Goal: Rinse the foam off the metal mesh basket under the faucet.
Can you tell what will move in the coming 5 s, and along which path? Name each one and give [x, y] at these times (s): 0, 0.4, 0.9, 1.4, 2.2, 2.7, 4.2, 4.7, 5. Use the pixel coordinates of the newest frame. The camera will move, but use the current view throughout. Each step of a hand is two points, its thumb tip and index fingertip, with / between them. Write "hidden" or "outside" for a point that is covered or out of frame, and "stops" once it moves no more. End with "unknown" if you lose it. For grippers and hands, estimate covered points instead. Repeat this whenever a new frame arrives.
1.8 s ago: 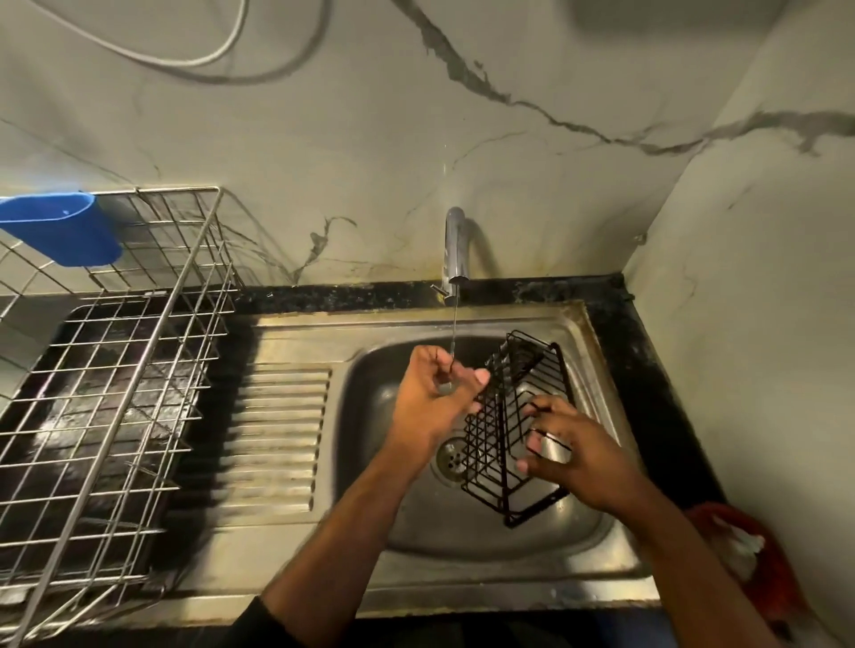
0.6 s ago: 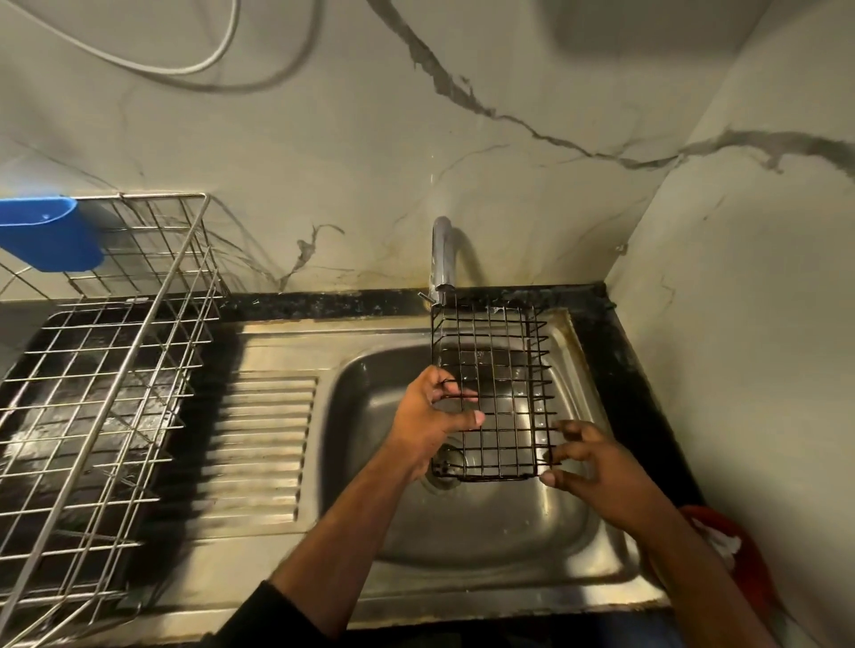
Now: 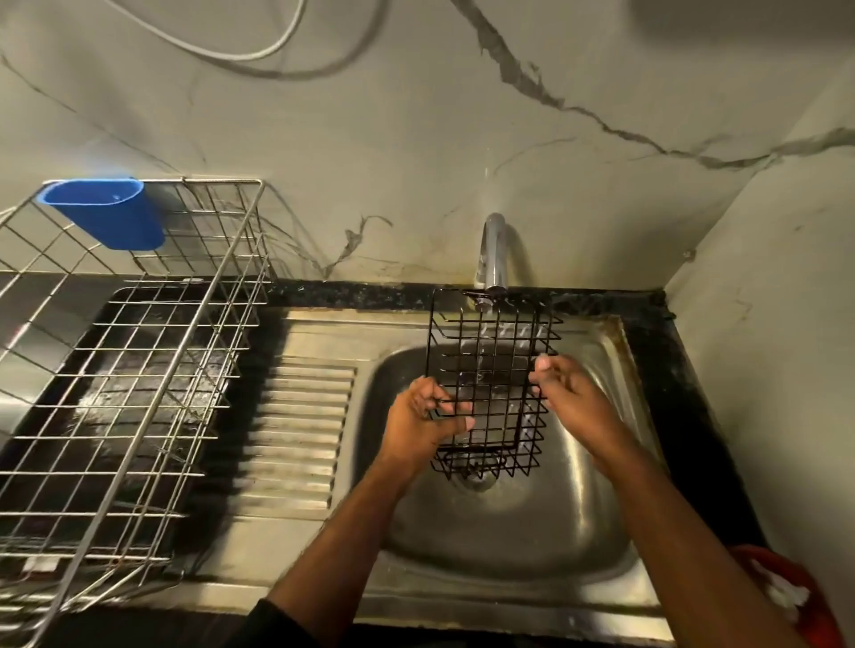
black wire mesh basket: [489, 382] [477, 371] [474, 367] [474, 353] [486, 350] [553, 369] [500, 402] [486, 416] [492, 418]
left hand: [466, 428]/[446, 411] [462, 412]/[438, 407] [454, 419]/[441, 399] [445, 409]/[438, 375] [428, 334]/[433, 332] [483, 356]/[468, 339] [461, 387]/[472, 387] [451, 398]/[458, 398] [453, 399]/[460, 397]
right hand: [537, 358]/[531, 360] [527, 349]/[518, 363] [535, 340]/[508, 369] [543, 330]/[515, 354] [544, 338]/[523, 356] [533, 358]/[532, 354] [546, 350]/[543, 357] [523, 378]/[530, 368] [531, 377]/[534, 365]

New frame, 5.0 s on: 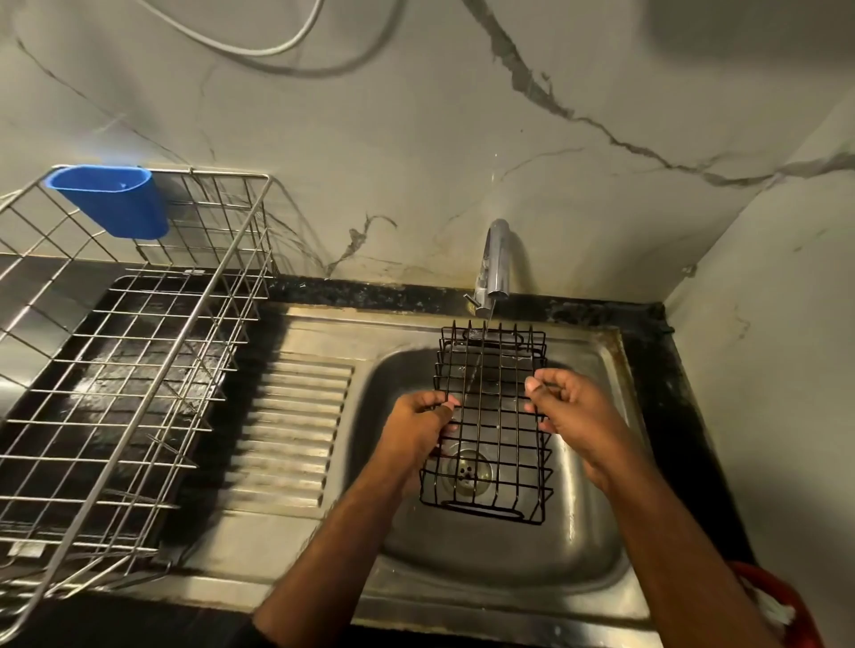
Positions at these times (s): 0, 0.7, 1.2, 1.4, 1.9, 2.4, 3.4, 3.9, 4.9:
black wire mesh basket: [488, 422] [510, 433] [480, 450] [459, 451] [455, 440] [451, 424] [434, 413] [462, 407] [464, 411]
left hand: [450, 402]/[457, 400] [471, 415]/[485, 413] [451, 431]/[462, 433] [438, 435]/[453, 440] [436, 426]/[450, 431] [433, 407]/[440, 410] [403, 402]/[421, 403] [429, 390]/[448, 395] [433, 396]/[450, 402]
right hand: [529, 383]/[532, 371] [569, 404]/[569, 387] [484, 401]/[495, 359] [464, 374]/[481, 353] [455, 391]/[457, 349] [476, 407]/[492, 356] [482, 306]/[479, 299] [513, 313]/[499, 320] [485, 304]/[468, 307]

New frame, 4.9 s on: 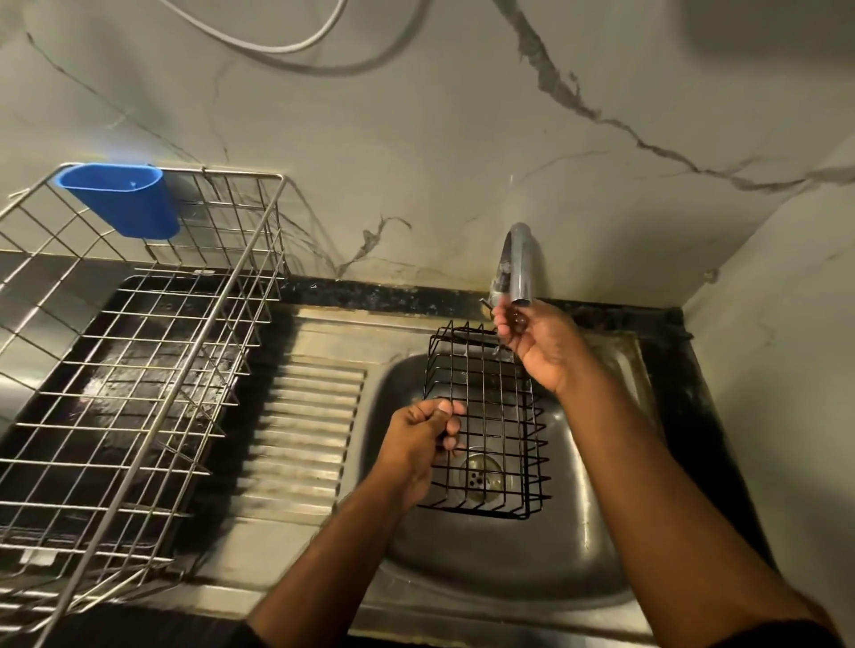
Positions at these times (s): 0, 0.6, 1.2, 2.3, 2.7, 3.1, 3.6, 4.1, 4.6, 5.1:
black wire mesh basket: [484, 421] [504, 411] [499, 414] [484, 394] [476, 378] [486, 373] [498, 351] [496, 344] [514, 344] [533, 361]
left hand: [452, 404]/[469, 412] [475, 385]/[493, 393] [468, 389]/[488, 399] [440, 409]/[457, 415] [441, 416]/[453, 419] [440, 364]/[438, 347] [478, 337]/[463, 314] [470, 341]/[458, 322] [489, 352]/[455, 319] [485, 339]/[472, 320]
right hand: [505, 311]/[488, 313] [513, 313]/[499, 311] [493, 331]/[493, 292] [568, 321]/[545, 332] [537, 325]/[527, 337] [530, 319]/[527, 331] [529, 304]/[528, 321] [528, 310]/[527, 317] [551, 316]/[552, 325] [576, 333]/[578, 343]

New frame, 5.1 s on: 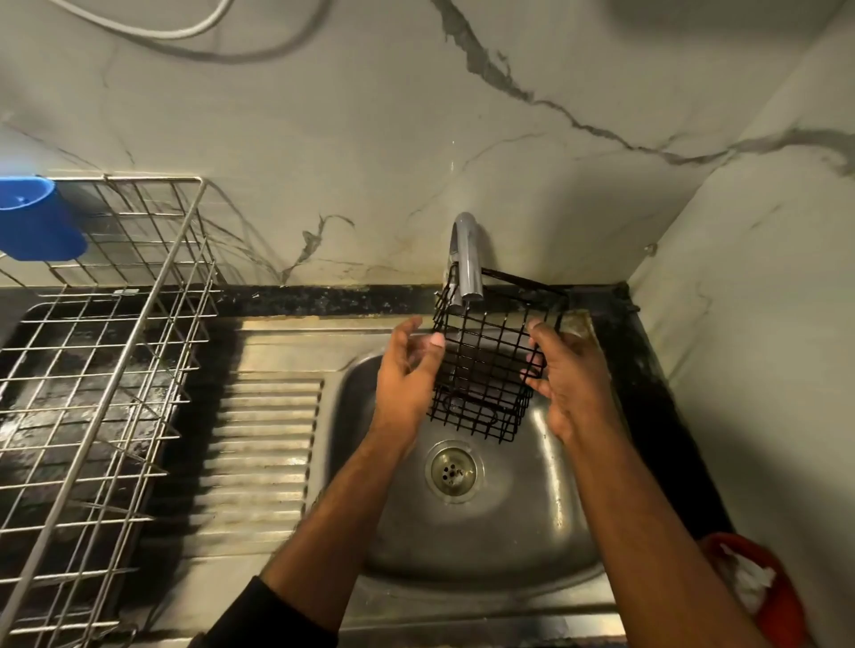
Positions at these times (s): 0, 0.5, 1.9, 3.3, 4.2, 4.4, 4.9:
black wire mesh basket: [490, 354] [432, 350] [405, 346] [447, 368] [483, 397] [476, 390] [475, 388]
left hand: [439, 337]/[425, 318] [371, 320]/[387, 326] [357, 329]/[368, 343] [406, 345]/[422, 350] [435, 353]/[454, 362] [434, 337]/[447, 357] [435, 326]/[443, 338]
right hand: [529, 322]/[532, 331] [470, 302]/[475, 319] [452, 353]/[463, 299] [477, 312]/[461, 310] [503, 329]/[498, 336] [501, 325]/[495, 328] [501, 328]/[495, 324]

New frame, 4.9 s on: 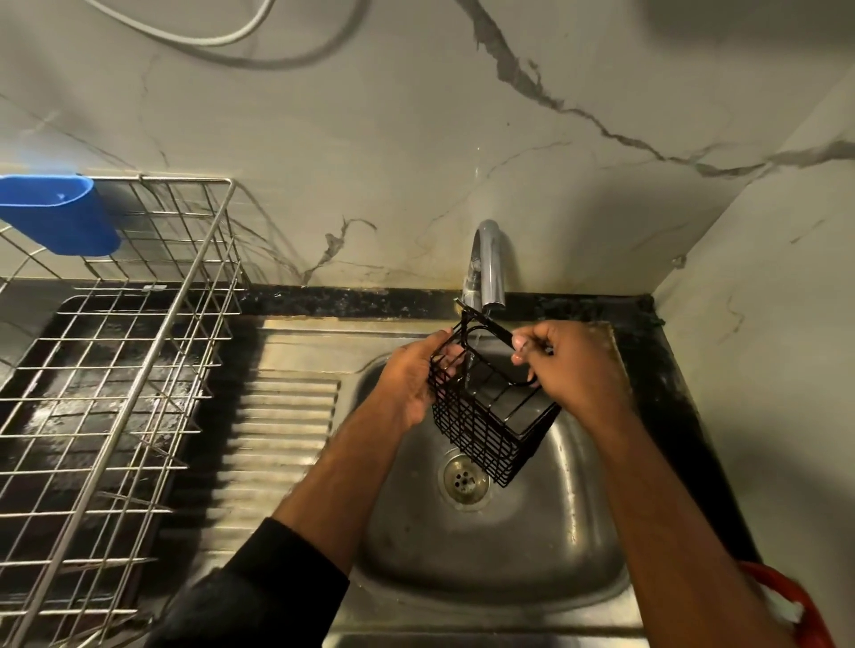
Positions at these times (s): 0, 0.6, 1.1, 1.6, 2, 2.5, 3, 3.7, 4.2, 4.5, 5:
black wire mesh basket: [492, 398] [455, 377] [432, 385] [472, 417] [477, 414] [464, 397] [495, 366] [511, 360] [509, 350] [515, 368] [506, 389]
left hand: [453, 333]/[461, 346] [403, 332]/[423, 353] [349, 352]/[357, 381] [371, 347]/[390, 361] [456, 377]/[448, 386] [386, 359]/[411, 369] [410, 388]/[398, 367] [412, 380]/[416, 386] [423, 390]/[432, 413] [428, 403]/[438, 428] [423, 429]/[428, 458]
right hand: [521, 338]/[514, 334] [497, 312]/[488, 312] [482, 319]/[468, 316] [476, 330]/[465, 336] [497, 319]/[486, 319] [527, 303]/[521, 308] [577, 330]/[560, 312] [568, 300]/[575, 292] [580, 320]/[588, 296] [591, 324]/[613, 298] [574, 336]/[583, 296]

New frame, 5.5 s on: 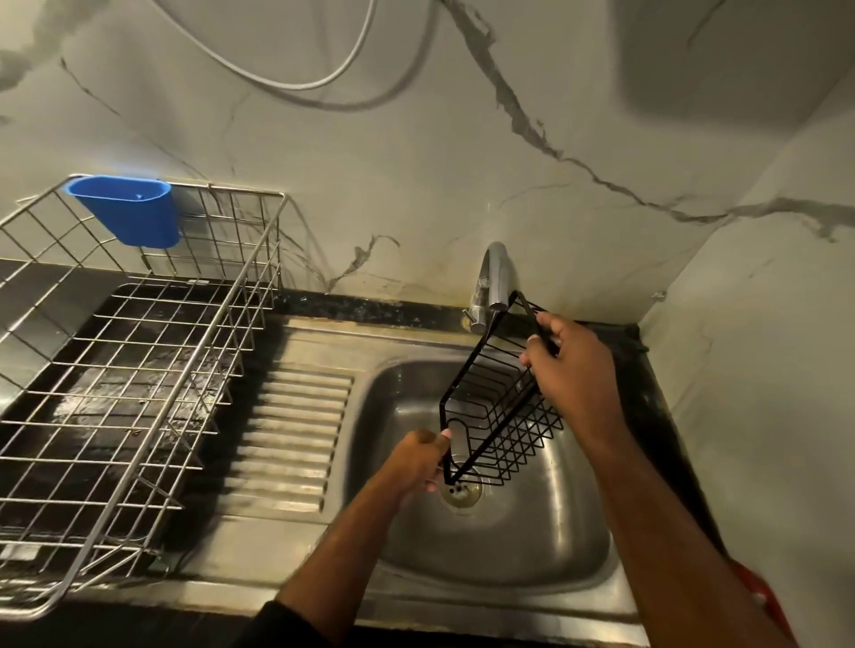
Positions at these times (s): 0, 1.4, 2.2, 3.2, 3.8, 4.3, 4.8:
black wire mesh basket: [501, 394] [508, 375] [402, 369] [409, 364] [427, 364] [461, 398] [519, 402]
left hand: [450, 430]/[449, 452] [443, 405]/[447, 424] [290, 387]/[350, 411] [341, 416]/[376, 450] [377, 426]/[402, 442] [374, 408]/[396, 430] [436, 416]/[451, 429]
right hand: [531, 334]/[542, 307] [580, 332]/[577, 307] [476, 369]/[473, 348] [475, 319]/[480, 320] [486, 309]/[490, 292] [524, 341]/[525, 329] [589, 356]/[590, 341]

